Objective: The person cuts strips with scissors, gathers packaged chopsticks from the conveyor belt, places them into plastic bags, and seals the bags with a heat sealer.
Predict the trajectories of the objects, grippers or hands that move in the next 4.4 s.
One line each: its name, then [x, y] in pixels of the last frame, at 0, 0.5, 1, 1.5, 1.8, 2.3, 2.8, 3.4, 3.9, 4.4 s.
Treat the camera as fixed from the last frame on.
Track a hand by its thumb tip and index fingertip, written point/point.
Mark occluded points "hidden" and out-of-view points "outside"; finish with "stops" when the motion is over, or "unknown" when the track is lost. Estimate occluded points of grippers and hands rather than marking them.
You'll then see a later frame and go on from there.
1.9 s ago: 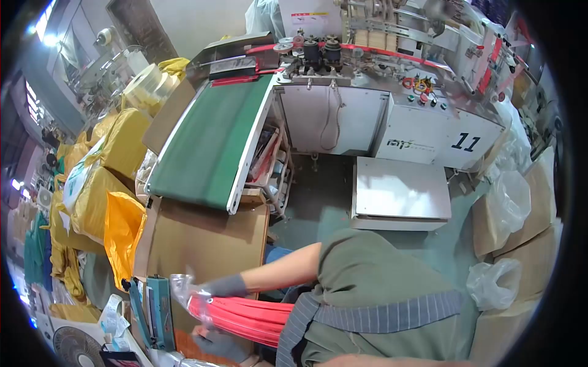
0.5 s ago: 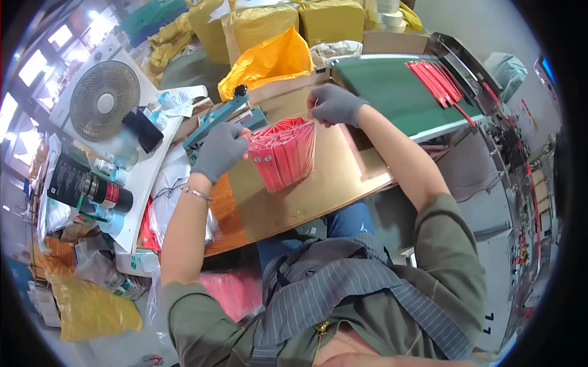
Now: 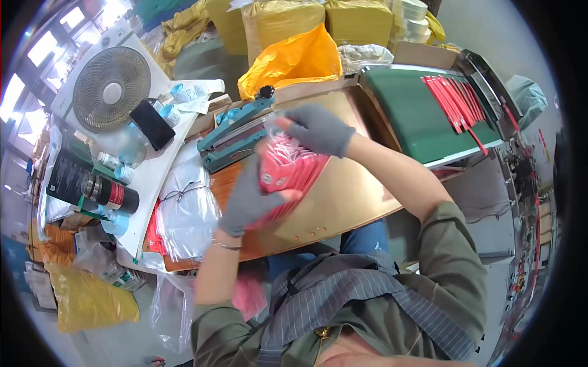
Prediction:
clear bag of red chopstick packets: [287, 174] [274, 176] [263, 165] [265, 168] [268, 177] [267, 199] [247, 197] stops
left hand: [286, 177]/[272, 149] [262, 161]/[263, 161] [249, 148]/[250, 148] [248, 152]/[246, 148] [271, 191]/[263, 180] [241, 199]/[252, 199] [237, 217]/[227, 217] [280, 286]/[277, 288] [272, 286]/[269, 288] [202, 239]/[196, 239]
right hand: [277, 129]/[288, 132] [259, 87]/[268, 86] [263, 100]/[267, 100] [266, 114]/[279, 98] [285, 202]/[289, 181] [282, 175]/[275, 189] [380, 196]/[389, 189] [340, 212]/[339, 191] [343, 214]/[344, 194] [343, 218]/[347, 199]

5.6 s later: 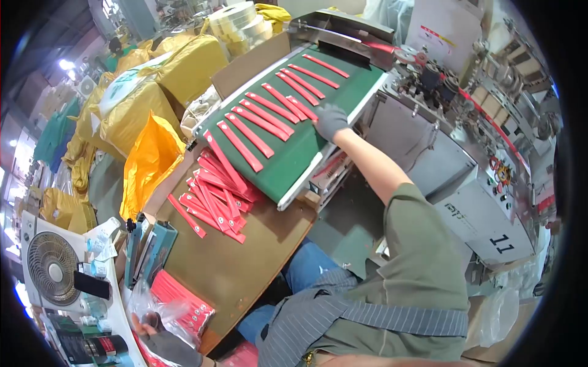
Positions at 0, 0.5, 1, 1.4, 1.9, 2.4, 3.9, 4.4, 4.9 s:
bundle of red chopstick packets: [217, 196] [217, 196] [214, 198] [213, 218] [177, 242] [230, 294] [204, 246] [182, 265] [189, 290]
small clear plastic bag: [152, 307] [158, 276] [190, 235] [178, 255] [192, 251] [212, 244] [204, 244] [181, 268] [181, 288]
left hand: [147, 324]/[138, 313] [182, 255]/[169, 254] [207, 200]/[193, 207] [189, 223]/[184, 223] [177, 248]/[171, 239] [197, 284]/[200, 266] [167, 260]/[169, 263] [151, 268]/[158, 261] [176, 286]/[173, 277]
right hand: [310, 121]/[313, 120] [303, 77]/[315, 74] [202, 189]/[220, 162] [214, 188]/[221, 177] [174, 249]/[173, 223] [189, 295]/[177, 251] [195, 220]/[196, 215] [173, 231]/[174, 211] [141, 231]/[149, 224]

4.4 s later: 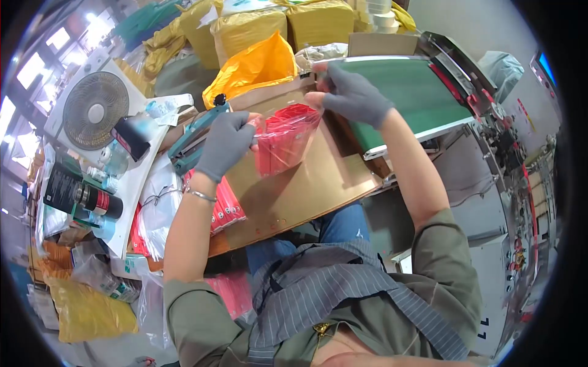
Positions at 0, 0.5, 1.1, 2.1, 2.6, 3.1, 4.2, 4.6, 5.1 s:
clear bag of red chopstick packets: [222, 204] [222, 204] [222, 204] [116, 288] [186, 296] hidden hidden hidden hidden
bundle of red chopstick packets: [285, 139] [242, 181] [216, 169] [99, 281] [184, 296] hidden hidden hidden hidden
small clear plastic bag: [285, 139] [240, 175] [215, 168] [98, 282] [184, 297] hidden hidden hidden hidden
bundle of red chopstick packets: hidden hidden hidden hidden hidden hidden [306, 127] [306, 127] [291, 125]
small clear plastic bag: hidden hidden hidden hidden hidden hidden [214, 214] [191, 211] [248, 143]
teal heat sealer: [195, 139] [195, 139] [201, 144] [212, 135] stops
large clear plastic sack of red packs: [225, 295] [225, 295] [225, 295] [225, 295] [161, 317] [189, 306] stops
left hand: [256, 123]/[262, 125] [238, 169]/[238, 161] [209, 165]/[193, 169] [114, 296]/[104, 292] [191, 301]/[181, 296] [177, 239]/[172, 235] [230, 219]/[232, 209] [229, 200]/[225, 192] [284, 139]/[269, 130]
right hand: [309, 102]/[316, 90] [234, 106]/[244, 106] [220, 107]/[225, 108] [131, 261]/[133, 245] [168, 292]/[170, 288] [223, 281]/[223, 273] [323, 163]/[329, 144] [322, 157]/[321, 152] [294, 127]/[305, 123]

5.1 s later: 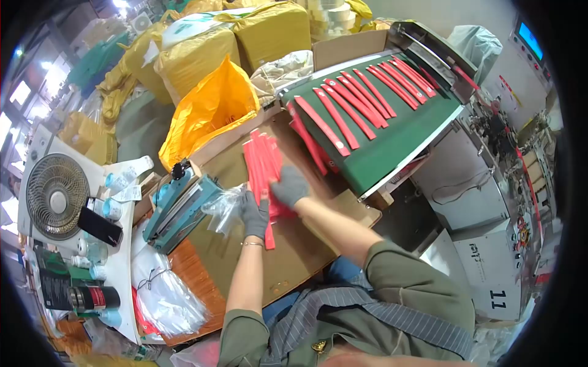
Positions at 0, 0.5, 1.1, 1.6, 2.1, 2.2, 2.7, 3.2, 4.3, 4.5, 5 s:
bundle of red chopstick packets: [266, 174] [279, 180] [279, 180] [279, 180] [279, 180] [279, 180] [279, 180] [279, 180] [279, 180] [275, 179] [276, 174]
small clear plastic bag: [223, 207] [227, 216] [216, 218] [216, 215] [216, 214] [217, 214] [218, 215] [217, 213] [214, 216] [215, 216] [229, 211]
left hand: [263, 194]/[242, 185] [255, 210]/[238, 202] [254, 202]/[233, 194] stops
right hand: [271, 178]/[281, 167] [332, 228]/[341, 207] [332, 232]/[338, 213] [331, 231]/[339, 213] [332, 231]/[339, 213] [332, 231]/[339, 213] [332, 232]/[340, 215] [330, 232]/[337, 215] [364, 96]/[377, 91] [318, 115]/[332, 99] [260, 146]/[280, 139]

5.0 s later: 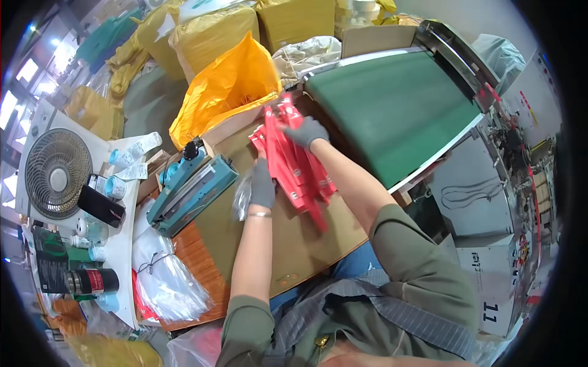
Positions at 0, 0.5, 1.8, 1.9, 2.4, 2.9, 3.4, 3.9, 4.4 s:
bundle of red chopstick packets: [294, 161] [254, 172] [313, 290] [310, 291] [294, 262] [279, 216] [256, 241] [237, 239] [218, 230]
small clear plastic bag: [243, 196] hidden [263, 229] [289, 238] [290, 253] [279, 213] [255, 235] [235, 232] [219, 230]
teal heat sealer: [191, 190] [191, 190] [191, 190] [191, 190] [191, 190] [191, 190] [191, 190] [191, 190] [179, 199]
left hand: [258, 152]/[268, 154] [273, 197]/[251, 175] [285, 296]/[280, 284] [288, 303]/[284, 299] [274, 247]/[265, 245] [230, 230]/[231, 234] [218, 262]/[224, 249] [221, 233]/[217, 223] [194, 220]/[192, 214]
right hand: [281, 129]/[301, 125] [263, 194]/[252, 159] [290, 249]/[261, 247] [310, 271]/[282, 266] [318, 265]/[319, 254] [322, 181]/[316, 176] [267, 238]/[260, 189] [192, 156]/[204, 146] [193, 156]/[199, 153]

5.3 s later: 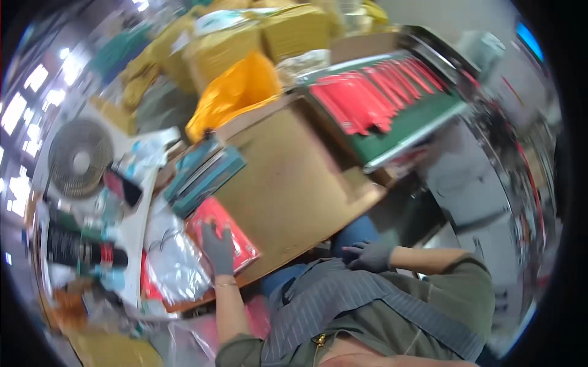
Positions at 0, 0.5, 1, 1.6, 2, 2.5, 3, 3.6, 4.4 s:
white tissue: hidden hidden [351, 282] [316, 195] [316, 201] outside outside [400, 356] [414, 334]
left hand: [230, 222]/[217, 217] [334, 266]/[330, 262] [326, 259]/[323, 252] [279, 209]/[285, 203] [302, 215]/[290, 198] outside outside outside/[289, 353] [399, 341]/[397, 332]
right hand: [354, 267]/[350, 262] [345, 280]/[335, 272] [354, 275]/[349, 268] [344, 173]/[345, 182] [330, 176]/[334, 183] [482, 364]/outside [495, 308]/[460, 318] [460, 288]/[430, 287] [413, 282]/[407, 269]

